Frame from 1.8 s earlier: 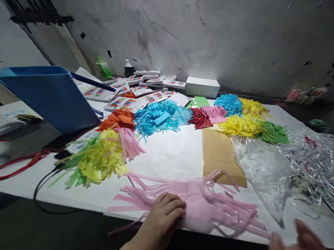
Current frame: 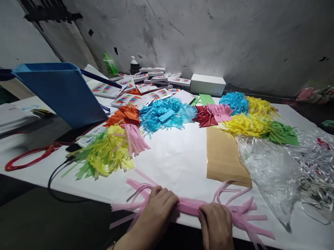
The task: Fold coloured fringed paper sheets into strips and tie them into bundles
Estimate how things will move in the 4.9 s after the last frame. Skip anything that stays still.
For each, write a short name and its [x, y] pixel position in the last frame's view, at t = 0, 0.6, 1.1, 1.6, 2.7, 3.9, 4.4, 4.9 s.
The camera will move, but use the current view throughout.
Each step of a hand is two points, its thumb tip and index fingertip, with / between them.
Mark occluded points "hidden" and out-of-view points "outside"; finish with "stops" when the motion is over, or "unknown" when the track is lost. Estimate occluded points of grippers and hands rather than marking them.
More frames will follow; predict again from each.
pink fringed paper sheet: [189, 206] [190, 220] [190, 218] [190, 222] hidden hidden hidden [216, 249]
left hand: [173, 200]/[176, 209] [183, 219]/[182, 224] [184, 216]/[184, 222] [178, 215]/[180, 223] unknown
right hand: [204, 211]/[199, 211] [203, 227]/[197, 226] [204, 226]/[194, 219] [206, 222]/[201, 228] unknown

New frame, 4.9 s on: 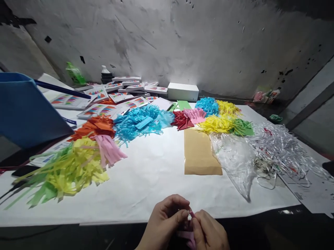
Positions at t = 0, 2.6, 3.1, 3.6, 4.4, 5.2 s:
pink fringed paper sheet: [188, 231] hidden hidden hidden [202, 241] [196, 239]
left hand: [190, 211]/[188, 208] [235, 149]/[234, 145] [242, 151]/[239, 149] [227, 204]/[227, 199] [202, 221]/[204, 217] [191, 219]/[199, 214]

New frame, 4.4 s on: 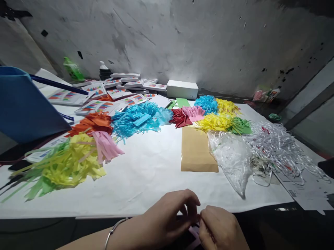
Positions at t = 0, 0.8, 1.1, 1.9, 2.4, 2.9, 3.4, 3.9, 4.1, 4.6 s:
pink fringed paper sheet: [194, 235] [189, 233] [186, 235] [180, 227] [69, 185] [66, 159] stops
light blue fringed paper sheet: [163, 116] [163, 116] [163, 116] [163, 116] [163, 116] [162, 117] [160, 112] [166, 181] [163, 186] [160, 190]
left hand: [194, 216]/[197, 212] [184, 214]/[192, 209] [186, 211]/[190, 211] [178, 200]/[174, 204] [72, 134]/[73, 136] [162, 124]/[160, 116] [157, 113]/[160, 113] [162, 175]/[165, 179] [155, 183]/[156, 189] [140, 190]/[150, 191]
right hand: [203, 217]/[205, 236] [193, 218]/[193, 233] [192, 217]/[187, 217] [177, 224]/[176, 241] unknown

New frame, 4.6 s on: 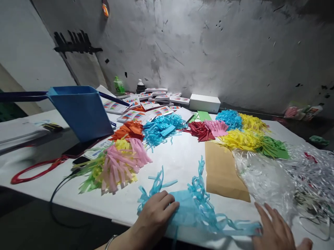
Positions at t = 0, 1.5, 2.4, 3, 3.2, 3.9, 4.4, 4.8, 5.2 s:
light blue fringed paper sheet: [184, 207] [189, 212] [179, 214] [180, 213] [182, 215] [195, 218] [190, 223] [190, 222] [191, 218]
left hand: [171, 204]/[179, 207] [175, 210]/[177, 219] [145, 188]/[152, 180] [161, 210]/[170, 198] [165, 214]/[179, 200] [185, 229]/[189, 226] [187, 229]/[188, 230] [181, 219]/[182, 227] [180, 205]/[181, 212]
right hand: [256, 222]/[255, 199] [201, 213]/[200, 208] [186, 240]/[186, 221] [186, 240]/[185, 224] [188, 239]/[186, 223] [210, 231]/[213, 217] [201, 237]/[191, 226] [202, 232]/[197, 231] [206, 213]/[203, 218]

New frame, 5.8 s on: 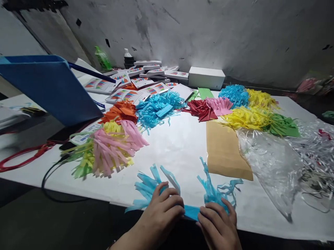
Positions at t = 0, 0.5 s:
left hand: [182, 208]/[184, 215] [184, 205]/[190, 211]
right hand: [202, 219]/[199, 218] [205, 218]/[195, 212]

